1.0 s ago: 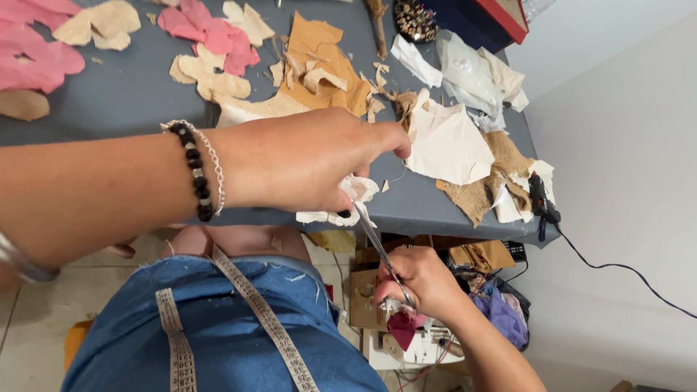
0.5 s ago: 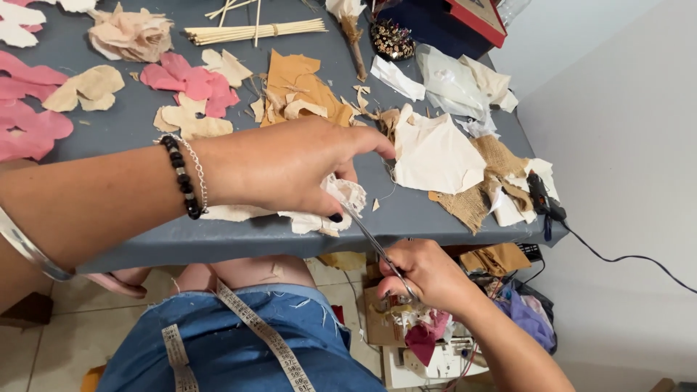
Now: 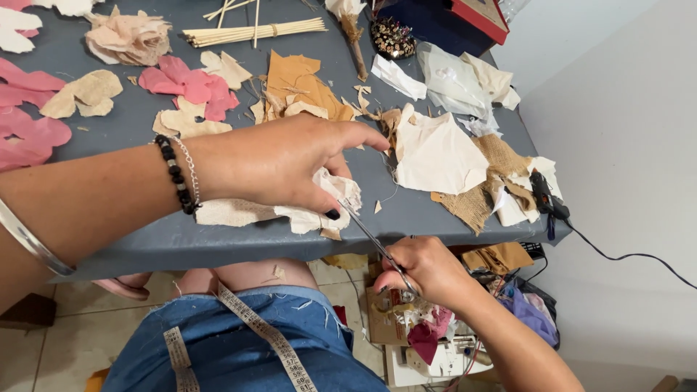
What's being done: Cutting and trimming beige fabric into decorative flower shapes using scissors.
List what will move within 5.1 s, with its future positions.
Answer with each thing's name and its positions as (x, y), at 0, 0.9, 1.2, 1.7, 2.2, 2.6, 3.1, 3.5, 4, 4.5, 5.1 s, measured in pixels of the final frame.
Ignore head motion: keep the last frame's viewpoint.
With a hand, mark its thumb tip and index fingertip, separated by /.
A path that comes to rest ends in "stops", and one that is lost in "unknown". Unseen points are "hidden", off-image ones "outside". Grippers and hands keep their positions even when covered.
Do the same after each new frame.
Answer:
metal scissors: (379, 247) (375, 250) (365, 258) (358, 245) (352, 261) (350, 256) (356, 239) (369, 233) (379, 227) stops
off-white fabric flower cutout: (327, 205) (327, 206) (329, 213) (339, 207) (347, 243) (351, 250) (358, 245) (363, 231) (359, 226) (354, 228) (341, 222)
left hand: (333, 207)/(385, 145) (337, 218)/(383, 144) (343, 216)/(358, 139) (341, 187)/(345, 159) (350, 225)/(342, 198) (349, 234)/(346, 210) (355, 225)/(351, 203) (369, 211)/(367, 189) (366, 202)/(372, 181) (361, 205)/(369, 180) (353, 204)/(344, 175)
right hand: (376, 288)/(392, 279) (381, 294)/(391, 281) (378, 300)/(376, 295) (377, 280)/(364, 298) (372, 308)/(350, 294) (368, 307)/(343, 302) (358, 295)/(346, 294) (363, 283)/(365, 279) (374, 283)/(364, 280) (366, 279)/(367, 276) (367, 276)/(377, 273)

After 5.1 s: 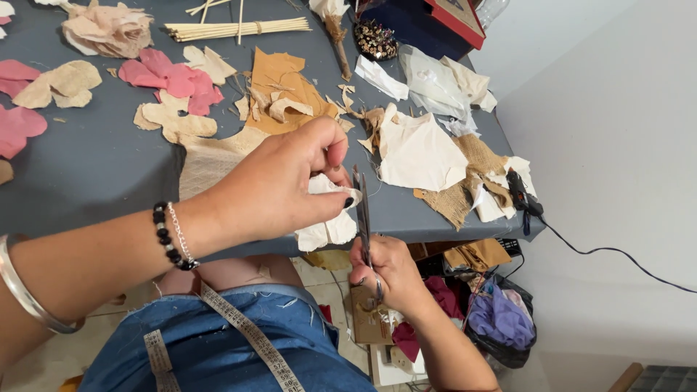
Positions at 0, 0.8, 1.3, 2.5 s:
metal scissors: (364, 226) (351, 164) stops
off-white fabric flower cutout: (327, 216) (291, 156) (252, 164) (57, 216)
left hand: (339, 198)/(329, 169) (295, 132)/(291, 115) (235, 151)/(250, 118) (22, 226)/(8, 187)
right hand: (353, 270)/(362, 269) (373, 172)/(370, 156) (288, 160)/(282, 148) (117, 186)/(106, 180)

